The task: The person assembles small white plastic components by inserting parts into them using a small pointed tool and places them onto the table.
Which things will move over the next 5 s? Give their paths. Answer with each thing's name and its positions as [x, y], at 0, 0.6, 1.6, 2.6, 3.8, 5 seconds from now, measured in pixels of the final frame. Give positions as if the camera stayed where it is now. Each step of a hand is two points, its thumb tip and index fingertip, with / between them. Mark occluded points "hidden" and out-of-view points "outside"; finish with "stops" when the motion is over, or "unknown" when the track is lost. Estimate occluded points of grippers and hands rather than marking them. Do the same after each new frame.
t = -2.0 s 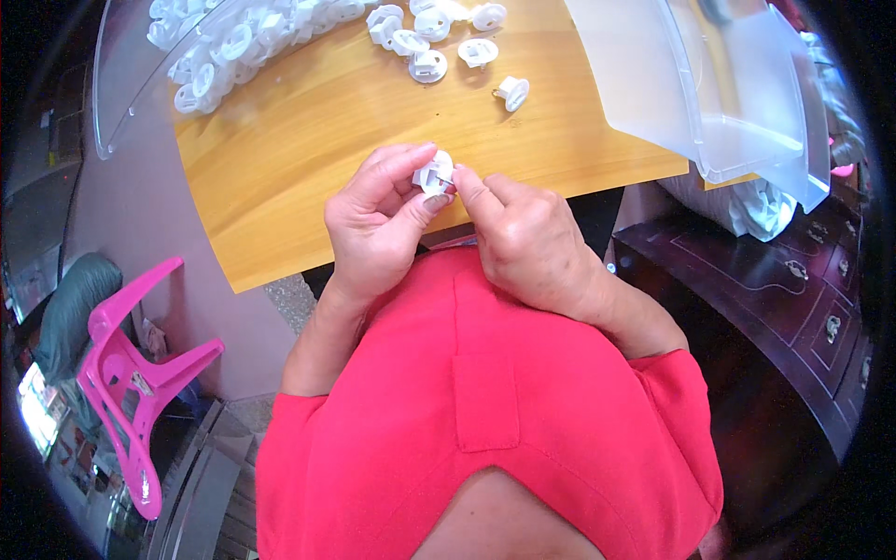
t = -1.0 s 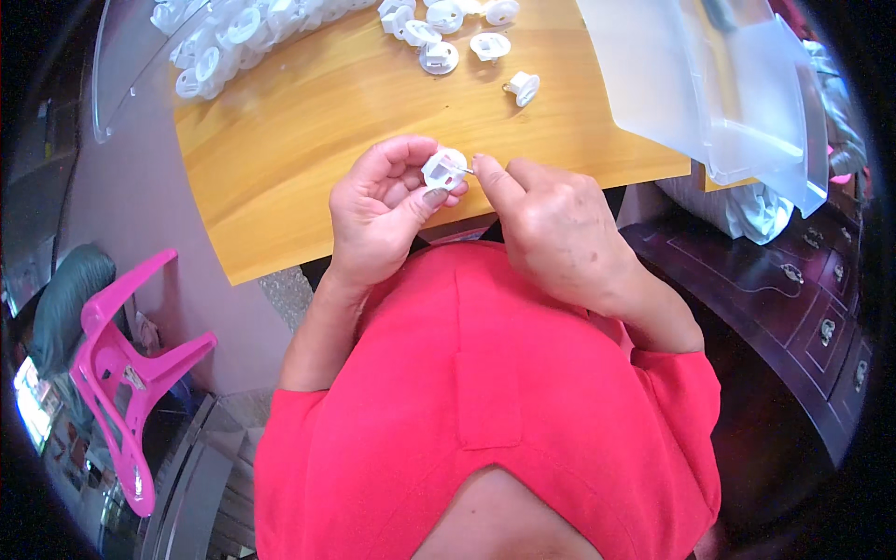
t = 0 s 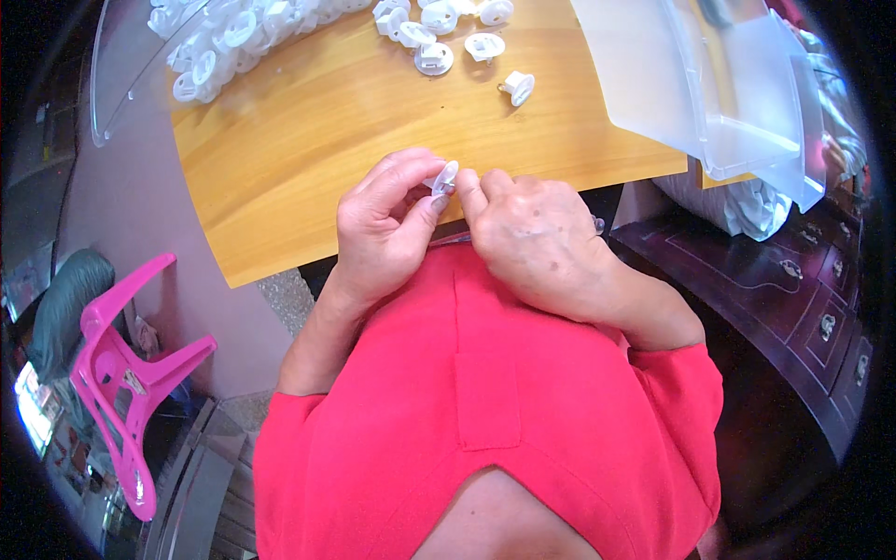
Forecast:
small screwdriver: [454, 186] [444, 176] [465, 176] [483, 110] [475, 159] [464, 174]
round white plastic component: [444, 179] [433, 170] [408, 163] hidden hidden hidden
round white plastic component: [518, 88] [518, 88] [518, 88] [475, 146] [453, 164] [445, 171]
left hand: [442, 195]/[443, 169] [432, 188]/[431, 155] [387, 182]/[381, 134] [440, 138]/[478, 133] [443, 180]/[445, 136] [433, 194]/[431, 147]
right hand: [489, 216]/[481, 185] [478, 208]/[480, 186] [517, 210]/[487, 169] [482, 165]/[463, 107] [483, 193]/[481, 139] [510, 204]/[473, 162]

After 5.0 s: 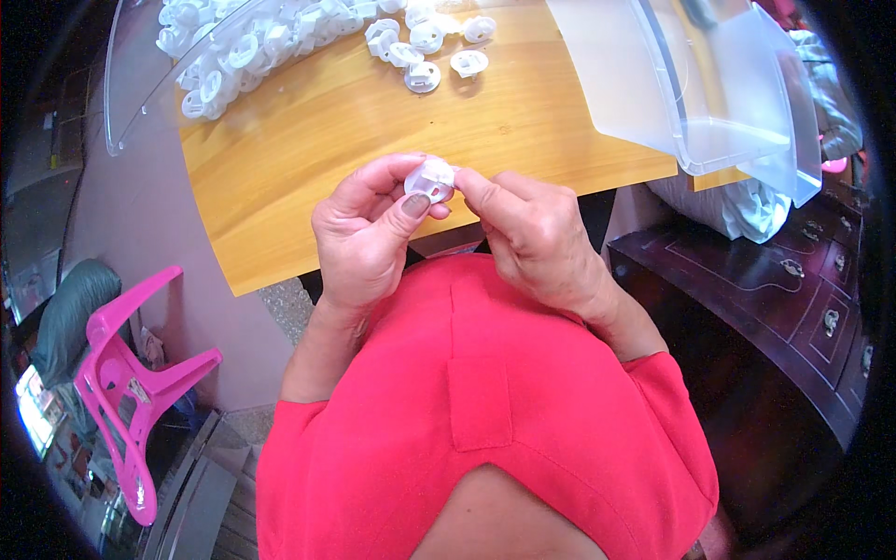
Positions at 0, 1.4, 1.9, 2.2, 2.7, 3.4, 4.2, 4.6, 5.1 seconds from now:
round white plastic component: [431, 181] [432, 171] [439, 182] [440, 197] [437, 179] [443, 182] [439, 166] stops
left hand: [420, 201]/[418, 159] [416, 180]/[420, 150] [428, 194]/[428, 164] [429, 207]/[430, 177] [416, 183]/[426, 160] [428, 194]/[430, 168] [433, 181]/[432, 139] stops
right hand: [495, 210]/[457, 172] [504, 208]/[474, 165] [489, 224]/[481, 175] [491, 228]/[486, 199] [495, 219]/[482, 173] [492, 218]/[484, 172] [495, 202]/[475, 171] [492, 204]/[472, 176] [487, 206]/[469, 178]

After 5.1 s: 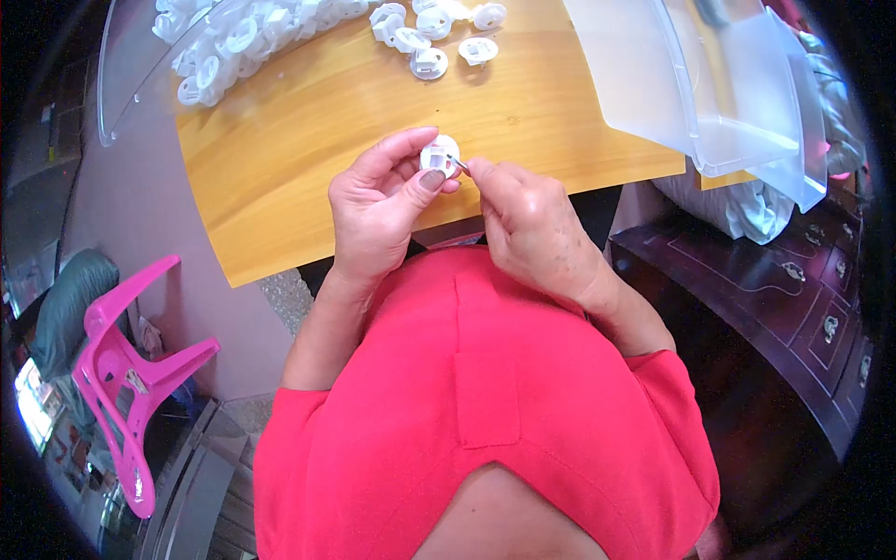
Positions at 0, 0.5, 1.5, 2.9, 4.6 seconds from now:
small screwdriver: [461, 165] [456, 173] [465, 162] [440, 184] [364, 198]
round white plastic component: [440, 157] [440, 162] [424, 154] [433, 176] [346, 197]
left hand: [439, 175]/[433, 133] [439, 182]/[436, 142] [409, 158]/[420, 133] [422, 161]/[435, 158] [317, 190]/[338, 174]
right hand: [494, 200]/[476, 170] [483, 214]/[481, 190] [508, 200]/[486, 158] [481, 210]/[478, 178] [412, 214]/[384, 172]

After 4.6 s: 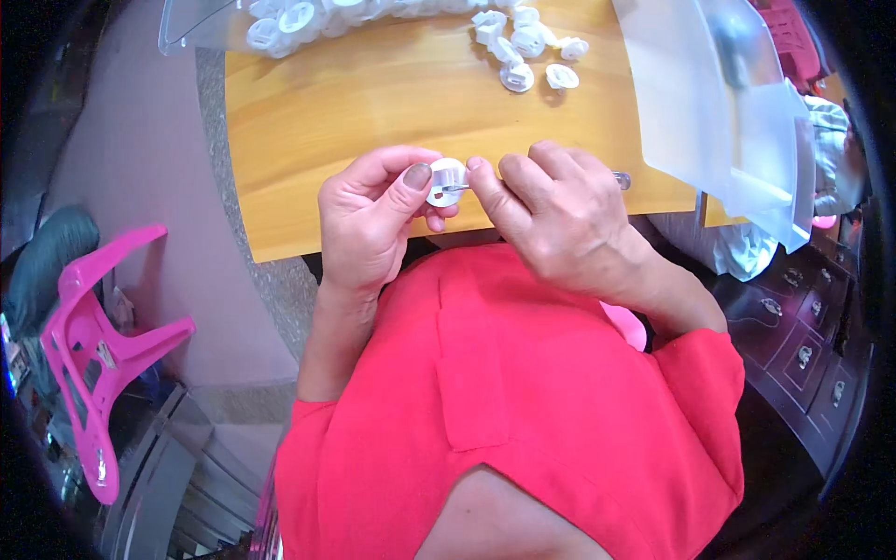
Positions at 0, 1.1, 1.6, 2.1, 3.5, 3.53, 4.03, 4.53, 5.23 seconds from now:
small screwdriver: [461, 188] [529, 292] [549, 291] [543, 281] [595, 71] [591, 67] [576, 142] [569, 145] [558, 174]
round white plastic component: [445, 182] [525, 288] [524, 285] [539, 275] hidden hidden hidden hidden hidden
round white plastic component: [561, 77] [561, 77] [561, 77] [561, 77] [571, 82] [568, 82] [539, 154] [513, 164] [510, 189]
left hand: [418, 169]/[439, 158] [514, 284]/[521, 267] [508, 279]/[524, 261] [521, 274]/[532, 251] outside outside [545, 165]/[547, 138] [520, 182]/[520, 162] [508, 197]/[521, 176]
right hand: [505, 211]/[488, 167] [556, 314]/[561, 285] [577, 317]/[576, 285] [571, 312]/[574, 300] [585, 106]/[598, 95] [582, 98]/[596, 87] [572, 161]/[544, 155] [553, 169]/[535, 142] [546, 211]/[525, 181]

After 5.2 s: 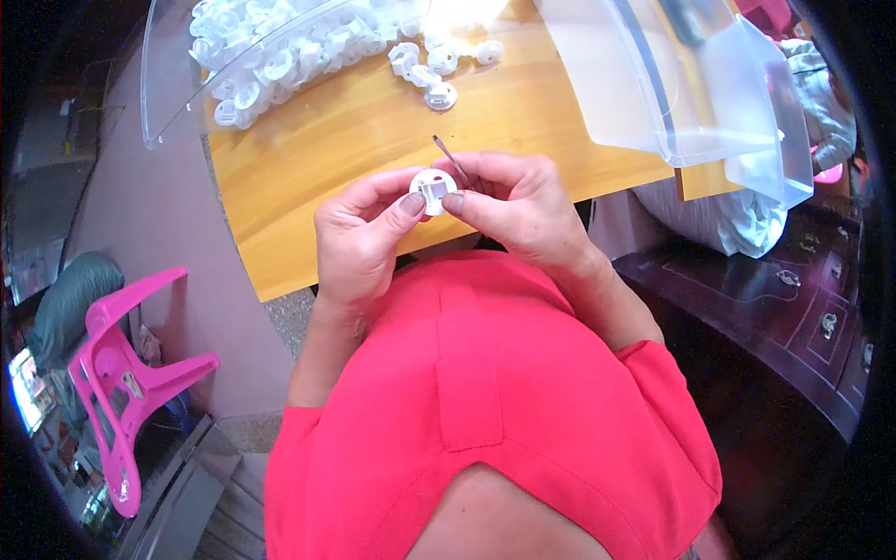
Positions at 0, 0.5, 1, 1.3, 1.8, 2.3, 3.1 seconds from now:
small screwdriver: [456, 167] [455, 159] [469, 162] [468, 167] [460, 173] [428, 192] [450, 204]
round white plastic component: [433, 190] [439, 195] [454, 190] [451, 192] [448, 198] [442, 205] [415, 192]
left hand: [413, 195]/[427, 175] [427, 204]/[418, 174] [450, 215]/[411, 165] [448, 215]/[426, 179] [438, 215]/[427, 184] [442, 216]/[435, 181] [420, 221]/[406, 171]
right hand: [447, 201]/[430, 180] [454, 186]/[443, 167] [463, 190]/[442, 168] [461, 190]/[439, 173] [452, 203]/[431, 183] [463, 214]/[457, 203] [494, 219]/[461, 192]

